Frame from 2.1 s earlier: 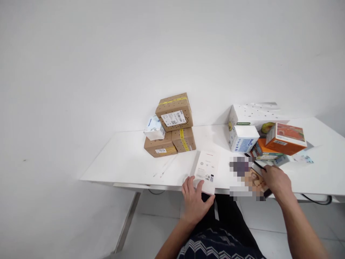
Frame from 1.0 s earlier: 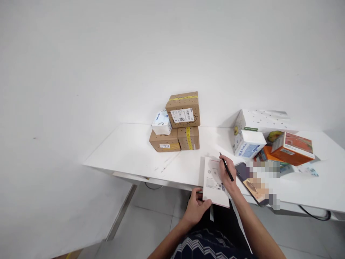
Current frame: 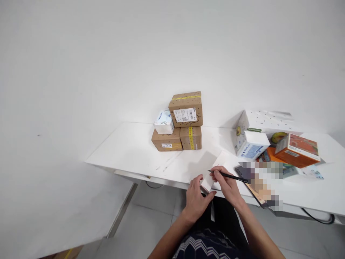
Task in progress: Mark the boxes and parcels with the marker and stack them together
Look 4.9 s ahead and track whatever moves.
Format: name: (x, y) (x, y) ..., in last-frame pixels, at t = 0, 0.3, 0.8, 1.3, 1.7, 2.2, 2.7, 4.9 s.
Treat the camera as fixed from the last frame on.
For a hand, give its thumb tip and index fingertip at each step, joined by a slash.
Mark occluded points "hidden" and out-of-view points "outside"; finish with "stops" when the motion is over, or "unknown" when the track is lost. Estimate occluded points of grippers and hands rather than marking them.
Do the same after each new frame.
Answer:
flat white box: (214, 173) (208, 176) (205, 174) (204, 173) (204, 173) (216, 170) (213, 168) (220, 169)
black marker pen: (231, 176) (228, 170) (226, 166) (223, 167) (222, 168) (280, 180) (235, 181) (230, 175)
smartphone in a picture case: (257, 186) (257, 186) (257, 186) (257, 186) (257, 186) (257, 186) (257, 186) (213, 193)
left hand: (211, 191)/(203, 176) (207, 184)/(203, 171) (201, 173)/(204, 169) (201, 173)/(204, 169) (201, 172)/(205, 169) (200, 171)/(202, 169) (201, 177)/(196, 169) (200, 175)/(199, 172)
right hand: (216, 171)/(212, 172) (213, 168)/(212, 170) (210, 167)/(210, 173) (208, 168)/(209, 172) (208, 168)/(208, 172) (257, 167)/(255, 168) (231, 185)/(242, 197) (217, 180)/(200, 179)

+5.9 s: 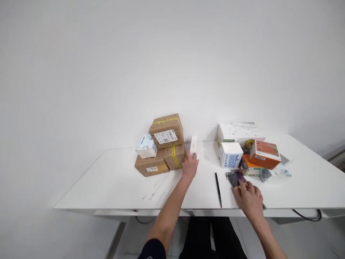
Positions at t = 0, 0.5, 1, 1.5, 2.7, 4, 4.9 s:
smartphone in a picture case: (241, 184) (246, 193) stops
white and blue face mask box: (231, 155) (231, 155) (209, 164) (186, 186) (192, 194) (194, 193) (195, 194)
left hand: (197, 161)/(196, 155) (231, 162)/(227, 144) (203, 173)/(203, 164) (185, 194)/(180, 184) unknown
right hand: (235, 187)/(240, 181) (226, 191)/(223, 189) (228, 192)/(226, 190) (227, 193)/(226, 191) (210, 200)/(205, 191) (210, 200)/(208, 193) (201, 205)/(199, 208)

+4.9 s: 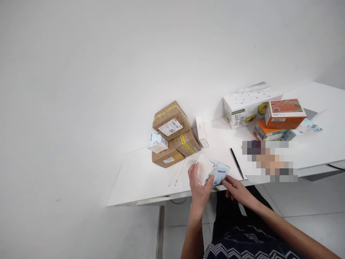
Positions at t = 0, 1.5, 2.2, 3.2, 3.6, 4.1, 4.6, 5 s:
black marker pen: (237, 163) (246, 155) (218, 156) (227, 149) (206, 156) (198, 157) (202, 154) (224, 153)
white and blue face mask box: (212, 172) (216, 165) (211, 164) (215, 164) (210, 164) (210, 164) (216, 164) (215, 164)
left hand: (209, 176)/(198, 164) (223, 176)/(223, 167) (220, 173)/(220, 164) (220, 172)/(221, 169) (219, 171)/(219, 165) (218, 172)/(218, 164) (220, 172)/(220, 169) (220, 172)/(221, 171)
right hand: (221, 180)/(220, 183) (232, 150)/(227, 149) (213, 157)/(214, 159) (227, 145)/(229, 149) (211, 156)/(212, 158) (208, 156)/(209, 159) (218, 147)/(219, 152) (236, 156)/(239, 157)

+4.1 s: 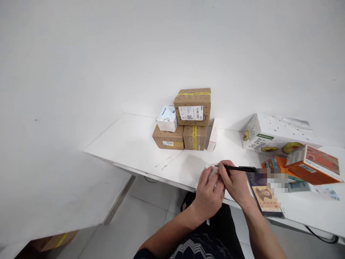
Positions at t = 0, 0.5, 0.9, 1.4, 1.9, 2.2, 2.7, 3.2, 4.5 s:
black marker pen: (237, 168) (260, 173) (239, 171) (240, 177) stops
smartphone in a picture case: (266, 196) (266, 196) (266, 196) (261, 187) (270, 199) (264, 225) (235, 216) (239, 212) (277, 201)
white and blue face mask box: (216, 173) (221, 176) (221, 175) (221, 176) (220, 177) (215, 180) (202, 185) hidden (215, 176)
left hand: (221, 186)/(225, 177) (222, 186)/(224, 184) (222, 186)/(224, 185) (222, 186)/(224, 184) (220, 191)/(223, 186) (214, 193)/(216, 189) (215, 195)/(215, 193) unknown
right hand: (219, 165)/(218, 167) (238, 163)/(233, 167) (236, 176)/(238, 178) (252, 189)/(268, 185) (270, 193)/(266, 184) (276, 207)/(243, 204) (241, 194)/(221, 207) (238, 192)/(218, 190) (287, 195)/(264, 182)

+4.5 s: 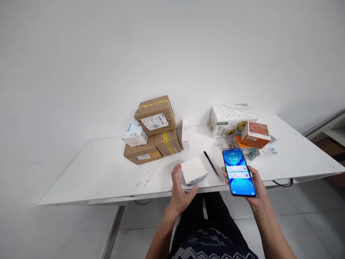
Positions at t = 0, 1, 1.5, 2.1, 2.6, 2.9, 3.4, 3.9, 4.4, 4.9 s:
smartphone in a picture case: (239, 173) (232, 165) (238, 172) stops
white and blue face mask box: (194, 172) (195, 172) (203, 131) (191, 126) (190, 130) stops
orange printed box: (256, 135) (256, 135) (256, 135) (256, 135) (256, 133) (214, 141) (180, 168) (183, 172) (186, 169) (185, 173)
left hand: (193, 185)/(181, 167) (193, 183)/(187, 165) (207, 139)/(203, 127) (206, 129)/(198, 119) (269, 141)/(254, 126) (217, 149)/(205, 132) (181, 184)/(165, 163) (179, 182)/(173, 167) (185, 178)/(172, 165) (189, 186)/(173, 169)
right hand: (244, 165)/(229, 162) (229, 169)/(232, 163) (216, 168)/(210, 161) (215, 169)/(209, 165) (214, 169)/(210, 168) (214, 169)/(210, 165) (214, 168)/(212, 163) stops

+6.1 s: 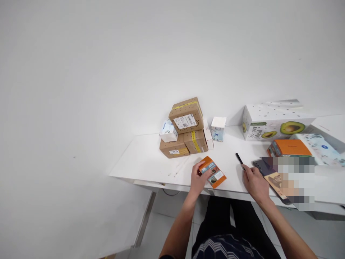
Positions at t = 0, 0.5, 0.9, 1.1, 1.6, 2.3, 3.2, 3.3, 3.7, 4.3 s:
black marker pen: (240, 162) (242, 162) (241, 162) (243, 163) (241, 163) (256, 174) (238, 165) (234, 165) (234, 168) (265, 169)
orange printed box: (212, 172) (213, 173) (212, 173) (213, 172) (213, 168) (218, 172) (219, 170) (218, 170) (218, 171) (221, 171)
left hand: (210, 170)/(205, 162) (204, 163)/(203, 161) (216, 189)/(206, 165) (213, 176)/(204, 161) (210, 166)/(203, 159) (222, 186)/(211, 158) (223, 185)/(227, 181) (223, 185)/(228, 180) (222, 183)/(228, 180) (225, 182)/(228, 179)
right hand: (245, 171)/(243, 165) (246, 171)/(245, 164) (246, 171)/(245, 164) (246, 171)/(246, 164) (244, 171)/(244, 166) (250, 174)/(249, 175) (224, 163)/(225, 163) (220, 163)/(221, 164) (221, 165)/(222, 164) (241, 160)/(240, 162)

